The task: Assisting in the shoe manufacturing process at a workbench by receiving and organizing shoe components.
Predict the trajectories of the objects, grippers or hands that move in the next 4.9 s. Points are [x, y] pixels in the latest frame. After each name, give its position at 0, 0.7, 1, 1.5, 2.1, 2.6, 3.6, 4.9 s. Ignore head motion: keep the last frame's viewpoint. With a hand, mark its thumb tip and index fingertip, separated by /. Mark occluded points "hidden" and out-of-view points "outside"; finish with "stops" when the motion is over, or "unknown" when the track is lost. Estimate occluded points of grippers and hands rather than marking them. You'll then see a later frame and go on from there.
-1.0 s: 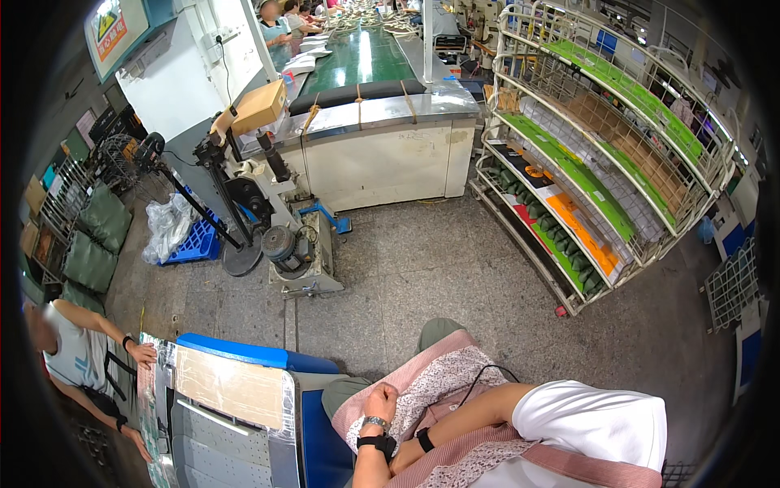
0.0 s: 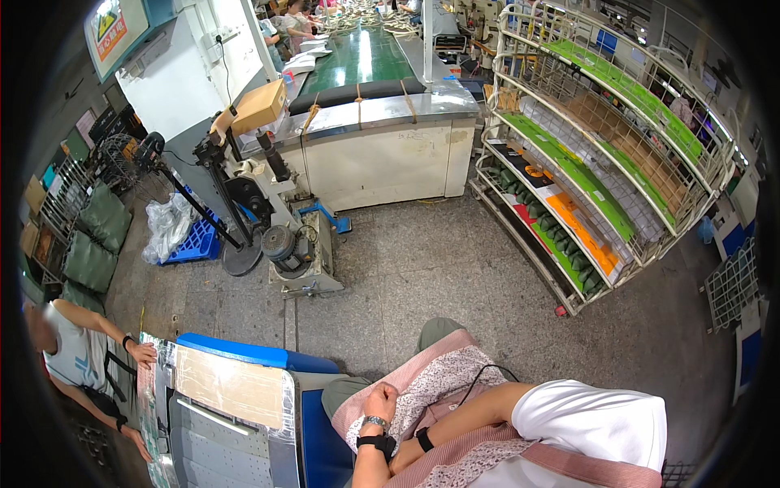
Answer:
right hand: [410, 477]/[395, 478] [409, 481]/[398, 480] [406, 475]/[396, 473] [410, 480]/[395, 479] [421, 471]/[416, 473] [424, 466]/[409, 473] [408, 472]/[400, 476] [420, 461]/[411, 463]

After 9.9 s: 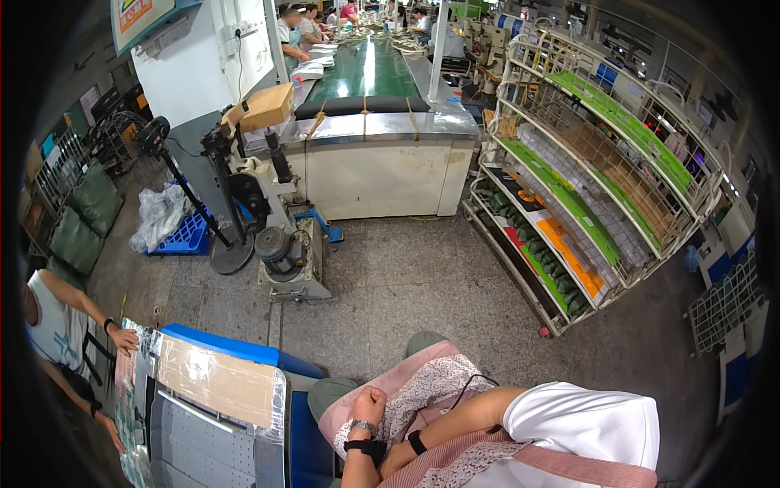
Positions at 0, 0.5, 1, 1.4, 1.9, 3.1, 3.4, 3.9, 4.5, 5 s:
right hand: [392, 472]/[386, 473] [398, 467]/[391, 468] [404, 473]/[397, 477] [392, 464]/[386, 464] [393, 466]/[386, 467] [407, 480]/[400, 480] [400, 481]/[390, 485] stops

